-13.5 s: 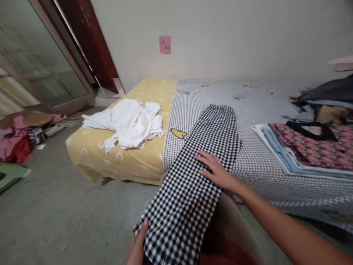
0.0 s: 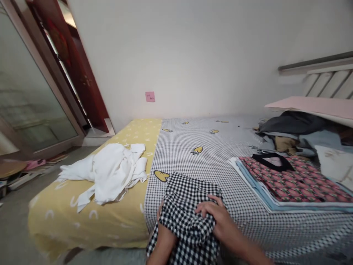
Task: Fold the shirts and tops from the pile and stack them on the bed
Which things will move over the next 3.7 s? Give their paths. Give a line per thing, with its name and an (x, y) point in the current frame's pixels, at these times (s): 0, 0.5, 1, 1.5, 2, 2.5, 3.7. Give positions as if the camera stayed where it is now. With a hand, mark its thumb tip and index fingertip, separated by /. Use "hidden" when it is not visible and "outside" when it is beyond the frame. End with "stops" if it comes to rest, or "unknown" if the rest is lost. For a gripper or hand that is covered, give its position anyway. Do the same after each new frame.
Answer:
black-and-white checkered pants: (189, 217) (189, 221) (189, 209) (200, 184) stops
left hand: (175, 211)/(172, 197) (139, 258)/(142, 253) unknown
right hand: (209, 218)/(205, 216) (215, 208)/(206, 197) (204, 187)/(203, 182) (234, 184)/(234, 173) (185, 174)/(185, 167) (183, 178)/(183, 168) (200, 167)/(203, 162)

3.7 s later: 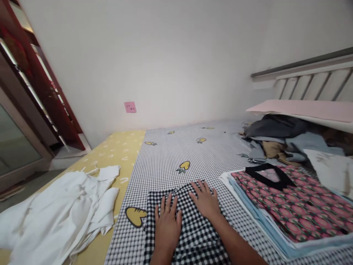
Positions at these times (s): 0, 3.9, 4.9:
left hand: (177, 211)/(177, 198) outside (175, 217)/(176, 202)
right hand: (189, 193)/(192, 183) (225, 228)/(219, 219) (192, 188)/(194, 180)

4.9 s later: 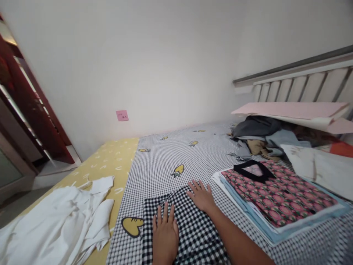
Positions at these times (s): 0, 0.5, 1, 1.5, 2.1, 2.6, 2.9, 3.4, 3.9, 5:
left hand: (171, 220)/(172, 205) (172, 218)/(171, 204) (150, 247)/(144, 229) (147, 246)/(144, 237) (141, 264)/(145, 240) (141, 260)/(144, 238) (140, 259)/(144, 237) (141, 255)/(142, 236) (134, 252)/(137, 238) (177, 209)/(173, 197)
right hand: (186, 189)/(188, 181) (225, 242)/(218, 221) (227, 234)/(220, 219) (174, 248)/(171, 224) (177, 238)/(174, 223) (217, 202)/(204, 197) (173, 229)/(171, 210) (219, 235)/(201, 211) (241, 254)/(222, 227) (196, 217)/(193, 202)

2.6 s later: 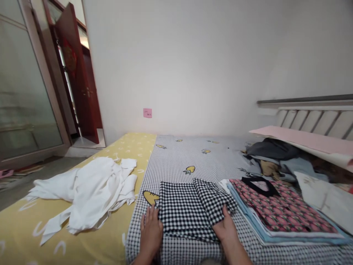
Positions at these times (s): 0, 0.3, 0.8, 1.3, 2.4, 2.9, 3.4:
left hand: (155, 222)/(158, 210) (155, 221)/(158, 210) (156, 219)/(157, 208) (152, 215)/(154, 208) (187, 198)/(184, 188) (167, 215)/(168, 203) (154, 239)/(156, 216)
right hand: (224, 199)/(212, 194) (184, 207)/(183, 195) (220, 226)/(207, 204) (236, 246)/(224, 222) (203, 207)/(201, 196) (219, 231)/(217, 217) (215, 250)/(213, 243)

